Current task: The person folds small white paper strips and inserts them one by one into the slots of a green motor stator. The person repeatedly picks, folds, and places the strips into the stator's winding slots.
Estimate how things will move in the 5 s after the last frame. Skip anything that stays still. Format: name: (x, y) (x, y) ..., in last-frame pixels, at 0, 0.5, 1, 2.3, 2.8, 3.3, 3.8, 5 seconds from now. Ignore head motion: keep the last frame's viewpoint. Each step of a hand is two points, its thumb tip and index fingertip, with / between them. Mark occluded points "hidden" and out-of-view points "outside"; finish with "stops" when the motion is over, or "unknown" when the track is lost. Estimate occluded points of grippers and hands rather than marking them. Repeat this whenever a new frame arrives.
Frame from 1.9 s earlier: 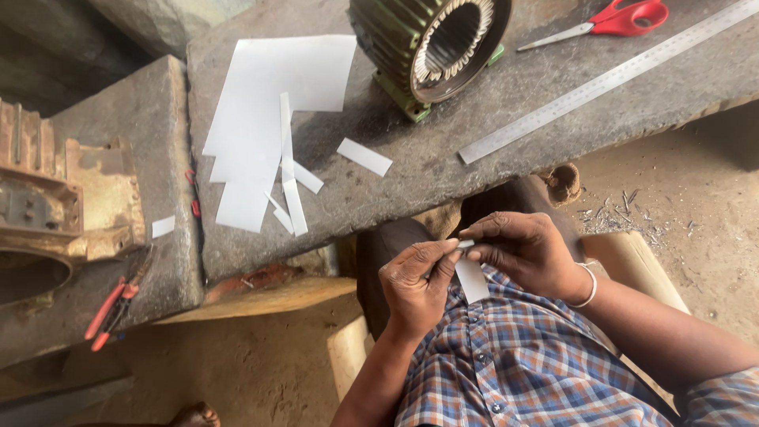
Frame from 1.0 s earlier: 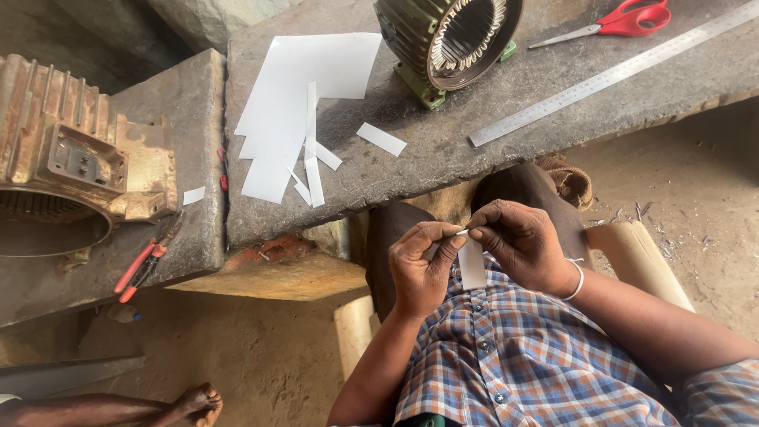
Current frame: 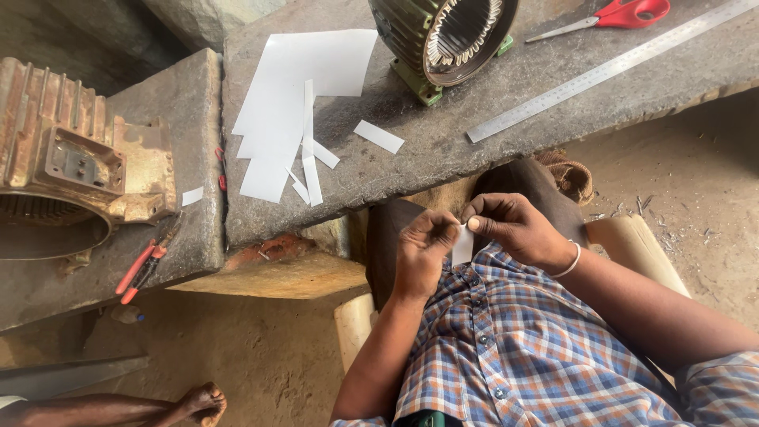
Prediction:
small white paper strip: (463, 244) (462, 246) (464, 245) (475, 265) (475, 262) (472, 255) (463, 250) (470, 243)
left hand: (456, 227)/(456, 226) (461, 234)/(462, 235) (459, 235)/(457, 237) (462, 237)/(460, 226) (464, 237)/(461, 230) (463, 234)/(459, 229) (464, 234)/(464, 231) (469, 242)/(465, 242)
right hand: (468, 223)/(462, 227) (476, 228)/(468, 229) (472, 237)/(466, 237) (477, 239)/(471, 231) (476, 238)/(471, 231) (472, 229)/(472, 226) (474, 234)/(466, 234) (477, 235)/(469, 234)

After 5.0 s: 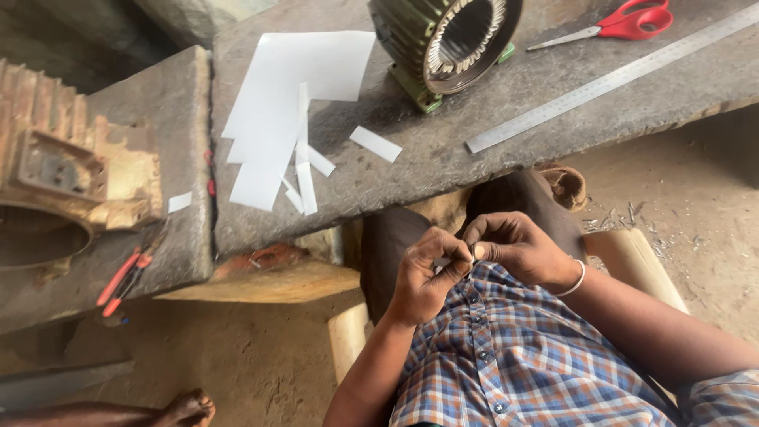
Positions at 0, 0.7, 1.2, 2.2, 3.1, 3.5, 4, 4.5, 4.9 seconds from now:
small white paper strip: (471, 260) (422, 165) (431, 168) (435, 169) (438, 172) (438, 179) (437, 177) (432, 188) (453, 217)
long steel ruler: (650, 61) (650, 50) (624, 49) (625, 41) (625, 42) (610, 36) (603, 25) (619, 24) (622, 34)
left hand: (469, 259)/(466, 259) (467, 193)/(450, 169) (458, 193)/(461, 159) (454, 193)/(453, 171) (478, 204)/(463, 160) (458, 200)/(468, 162) (457, 196)/(461, 166) (458, 203)/(441, 193) (447, 219)/(441, 217)
right hand: (477, 251)/(469, 249) (488, 153)/(487, 138) (468, 157)/(449, 143) (479, 169)/(466, 155) (483, 154)/(463, 138) (472, 162)/(457, 145) (466, 158)/(450, 140) (475, 164)/(454, 145) (461, 212)/(457, 216)

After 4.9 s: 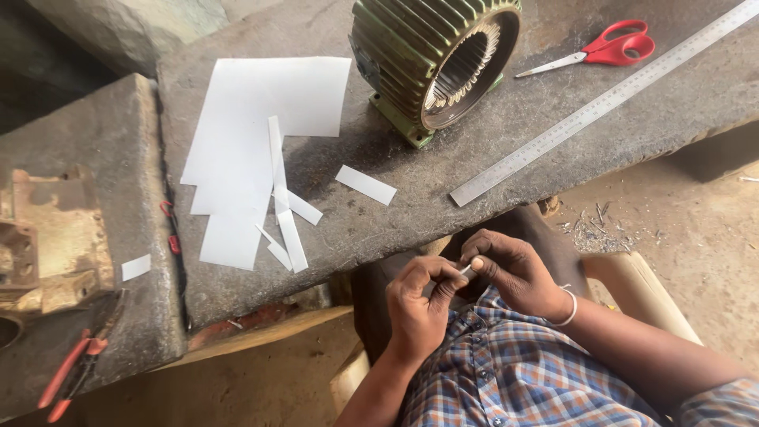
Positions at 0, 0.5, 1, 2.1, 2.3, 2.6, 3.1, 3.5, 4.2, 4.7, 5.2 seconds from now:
small white paper strip: (465, 272) (465, 285) hidden hidden hidden (429, 250) (459, 103) (447, 103) stops
left hand: (461, 277)/(454, 274) (462, 273)/(456, 270) (428, 254)/(418, 237) (431, 244)/(422, 232) (433, 251)/(425, 239) (428, 280)/(422, 265) outside/(380, 399) (457, 301)/(452, 279) (452, 300)/(448, 277) stops
right hand: (472, 264)/(466, 267) (467, 271)/(461, 271) (383, 293)/(368, 275) (372, 316)/(360, 297) (392, 302)/(381, 281) (441, 259)/(439, 235) (467, 102)/(471, 97) (454, 104)/(458, 104) (447, 103)/(454, 96) (447, 109)/(459, 109) (455, 119)/(454, 91)

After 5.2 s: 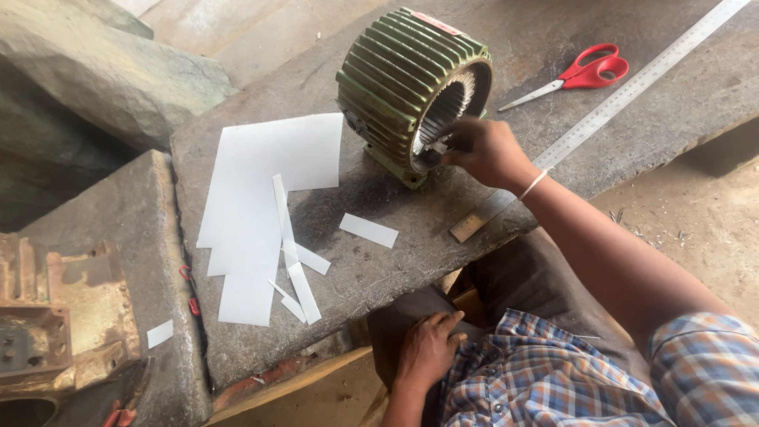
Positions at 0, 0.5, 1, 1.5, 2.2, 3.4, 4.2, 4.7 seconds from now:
small white paper strip: (369, 230) (369, 230) (369, 230) (499, 349) (526, 389) (499, 364) (504, 375) (491, 368)
left hand: (466, 337)/(460, 311) (469, 336)/(465, 314) (450, 276)/(392, 240) (479, 330)/(467, 323) (513, 373)/(505, 361) (503, 369)/(499, 363) (510, 373)/(510, 380) (492, 367)/(492, 368)
right hand: (444, 159)/(439, 134) (444, 146)/(458, 117) (466, 115)/(481, 100) (501, 336)/(489, 314) (533, 374)/(530, 371) (522, 362)/(506, 359) (534, 384)/(524, 378) (543, 402)/(524, 386)

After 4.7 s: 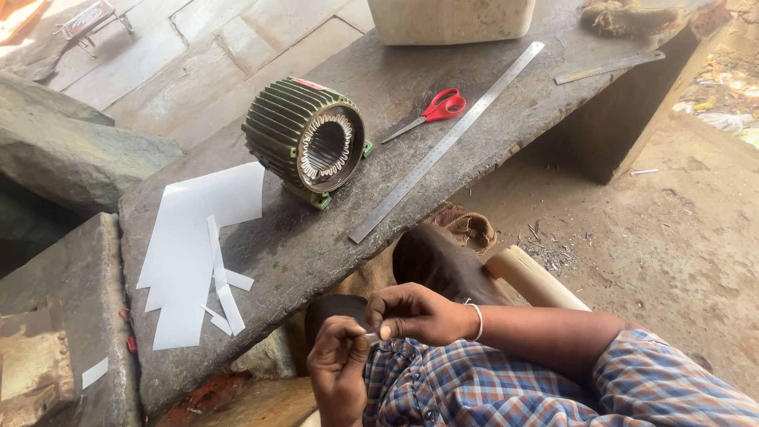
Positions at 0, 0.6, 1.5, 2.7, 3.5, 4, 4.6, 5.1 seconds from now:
small white paper strip: (372, 339) (383, 338) (395, 349) (386, 339) (385, 341) (321, 256) (327, 253) (330, 256)
left hand: (365, 332)/(365, 333) (369, 337)/(356, 318) (369, 333)/(363, 322) (370, 324)/(368, 320) (384, 343)/(377, 337) (341, 261)/(342, 254) (366, 271)/(351, 240) (364, 269)/(354, 242)
right hand: (382, 337)/(375, 332) (381, 321)/(367, 304) (383, 327)/(374, 320) (378, 319)/(378, 315) (396, 342)/(395, 339) (368, 236)/(350, 218) (358, 235)/(343, 228) (353, 233)/(342, 225)

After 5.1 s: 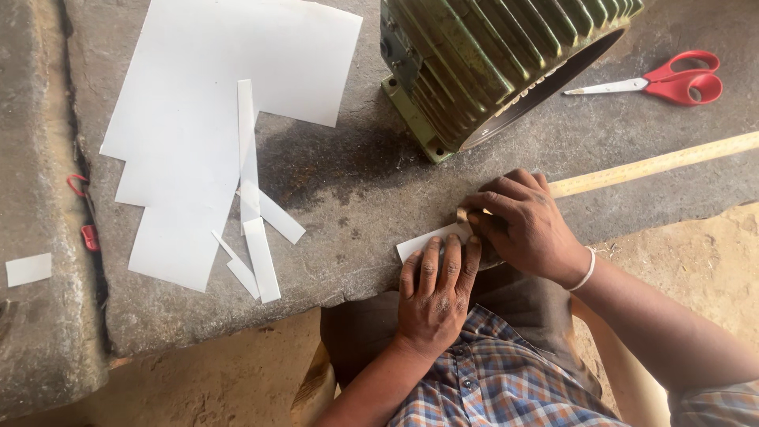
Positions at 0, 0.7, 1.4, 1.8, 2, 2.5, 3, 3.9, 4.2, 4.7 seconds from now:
small white paper strip: (432, 242) (436, 238) (442, 252) (440, 243) (439, 247) (443, 249) (421, 295) (495, 329) (470, 319) (468, 147)
left hand: (464, 272)/(472, 239) (457, 268)/(450, 235) (494, 300)/(478, 251) (481, 283)/(481, 242) (472, 278)/(479, 243) (470, 275)/(469, 252) (460, 297)/(465, 285) (475, 334)/(470, 313) (439, 333)/(422, 299) (385, 313)/(384, 297)
right hand: (475, 224)/(466, 206) (492, 248)/(477, 231) (503, 223)/(499, 221) (493, 243)/(475, 225) (486, 240)/(472, 221) (485, 236)/(470, 218) (496, 261)/(488, 238) (479, 348)/(479, 312) (468, 326)/(465, 299) (468, 127)/(466, 129)

